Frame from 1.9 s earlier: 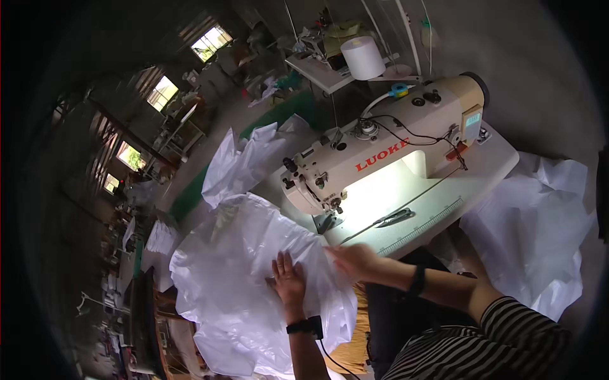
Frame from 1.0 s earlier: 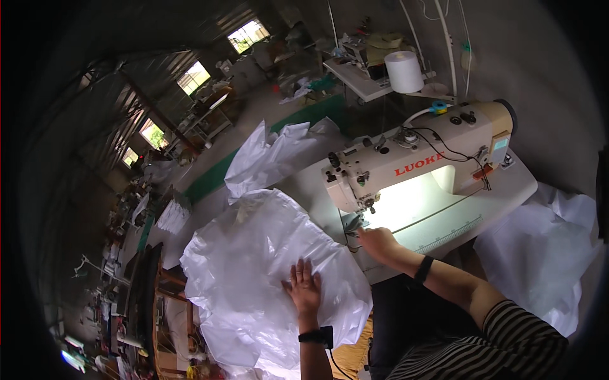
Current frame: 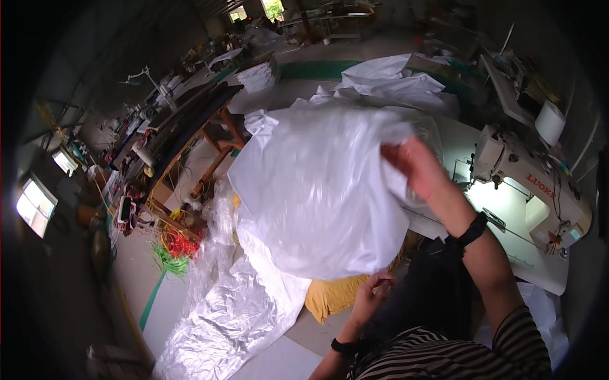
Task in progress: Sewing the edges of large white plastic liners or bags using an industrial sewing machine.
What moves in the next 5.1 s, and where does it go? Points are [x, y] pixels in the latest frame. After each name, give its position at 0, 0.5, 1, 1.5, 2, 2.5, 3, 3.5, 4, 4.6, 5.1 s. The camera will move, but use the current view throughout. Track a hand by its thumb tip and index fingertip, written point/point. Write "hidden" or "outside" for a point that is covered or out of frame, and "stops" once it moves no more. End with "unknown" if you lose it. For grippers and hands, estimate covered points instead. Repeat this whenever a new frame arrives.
white woven bag with clear plastic liner: [319, 195] [371, 153] [386, 150] [372, 189] [201, 156] [319, 109] [373, 155] [316, 195] [370, 217] [358, 244] [367, 252]
left hand: [388, 285]/[389, 280] [342, 255]/[350, 253] [337, 218]/[344, 210] [290, 252]/[297, 247] [255, 164]/[250, 149] [236, 243]/[233, 234] [309, 182]/[313, 160] [192, 235]/[183, 225] [354, 182]/[344, 163] [331, 192]/[335, 169] [280, 191]/[277, 184]
right hand: [402, 137]/[380, 137] [552, 85]/[538, 69] [582, 141]/[577, 131] [484, 214]/[475, 199] [322, 342]/[305, 341] [423, 211]/[434, 182] [430, 262]/[423, 253] [402, 252]/[403, 226] [433, 270]/[432, 259] [444, 222]/[445, 215] [496, 226]/[498, 221]

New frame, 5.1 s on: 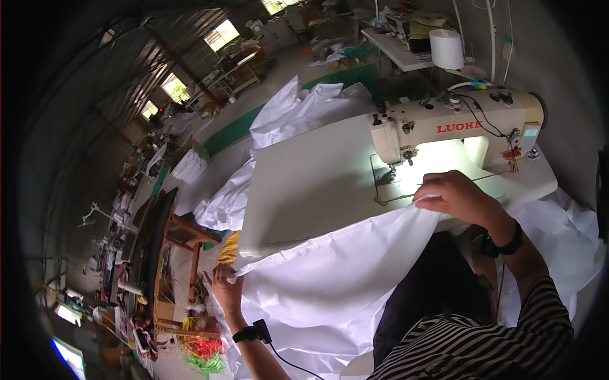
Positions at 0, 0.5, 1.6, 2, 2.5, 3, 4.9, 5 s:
white woven bag with clear plastic liner: [319, 294] [309, 318] [331, 346] [337, 252] [331, 252] [337, 248] hidden hidden
white woven plastic sheet: [557, 247] [557, 247] [557, 247] [557, 247] [557, 247] [557, 247] [560, 259] [559, 254]
left hand: [238, 275]/[232, 272] [214, 298]/[205, 299] [143, 318]/[133, 313] [285, 205]/[275, 191] [340, 250]/[333, 224] [358, 217]/[350, 200] [355, 198]/[349, 192] [350, 198]/[345, 191]
right hand: [421, 208]/[422, 202] [432, 167]/[439, 171] [532, 228]/[528, 217] [404, 191]/[404, 189] [400, 194]/[401, 190] [412, 256]/[414, 247] [560, 253]/[562, 251] [569, 253]/[567, 251]

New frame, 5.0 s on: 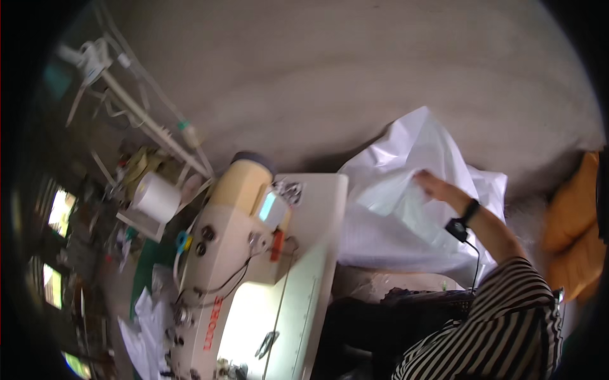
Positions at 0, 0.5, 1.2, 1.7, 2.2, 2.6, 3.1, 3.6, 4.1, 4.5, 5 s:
white woven plastic sheet: [414, 195] [258, 301] outside outside outside outside stops
right hand: [419, 177]/[415, 178] outside outside outside outside outside outside outside outside outside outside

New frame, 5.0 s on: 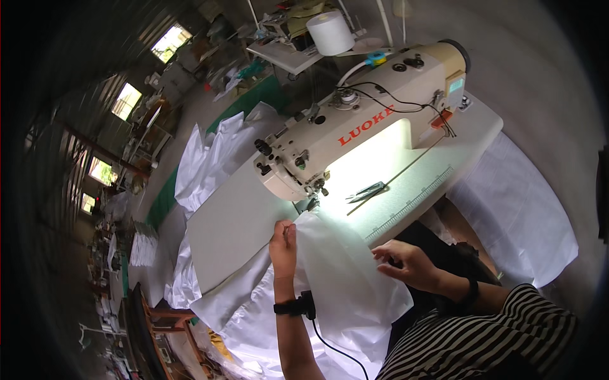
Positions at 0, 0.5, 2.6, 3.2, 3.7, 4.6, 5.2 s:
white woven bag with clear plastic liner: [324, 304] [320, 299] [334, 309] [340, 314] [334, 312] [317, 308] [307, 310]
left hand: [292, 225]/[291, 226] [309, 211]/[307, 212] [329, 225]/[334, 217] [328, 225]/[330, 222] [331, 222]/[333, 218] [337, 229]/[322, 211] [338, 231]/[328, 215]
right hand: [379, 270]/[376, 254] [367, 287]/[364, 280] [385, 272]/[371, 249] [371, 257]/[370, 247] [370, 257]/[361, 241] [355, 247]/[345, 233] [352, 243]/[346, 233]

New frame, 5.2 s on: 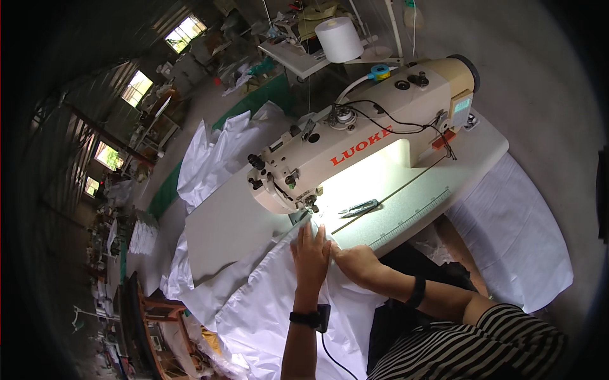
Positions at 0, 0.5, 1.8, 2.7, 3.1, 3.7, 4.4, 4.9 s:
white woven bag with clear plastic liner: [290, 318] hidden [294, 306] [290, 324] [291, 321] [293, 318] [292, 322] [291, 326]
right hand: [342, 256]/[337, 245] [326, 204]/[329, 206] [379, 288]/[379, 282] [351, 350]/[346, 342] [362, 360]/[361, 356] [370, 356]/[369, 352] [347, 372]/[348, 361] outside/[380, 379]

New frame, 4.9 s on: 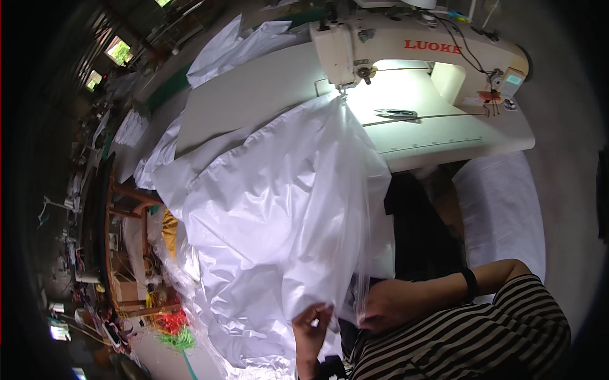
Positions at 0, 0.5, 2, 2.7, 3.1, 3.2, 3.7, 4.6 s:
white woven bag with clear plastic liner: [271, 228] [281, 221] [277, 214] [269, 194] [262, 179] [262, 173] [275, 189] [262, 187]
white woven plastic sheet: [176, 180] [176, 180] [180, 183] [176, 181] [174, 182] [174, 182] [350, 227] [382, 206]
left hand: [324, 307]/[321, 305] [342, 308]/[340, 308] [368, 297]/[367, 298] [361, 254]/[360, 253] [351, 183]/[353, 181] [349, 167]/[351, 164] [343, 258]/[343, 250] [298, 275]/[289, 266]
right hand: [364, 328]/[362, 321] [373, 314]/[377, 302] [364, 236]/[349, 239] [359, 174]/[356, 150] [348, 149]/[349, 134] [345, 140]/[346, 129] [388, 229]/[388, 209] [372, 249]/[363, 243]

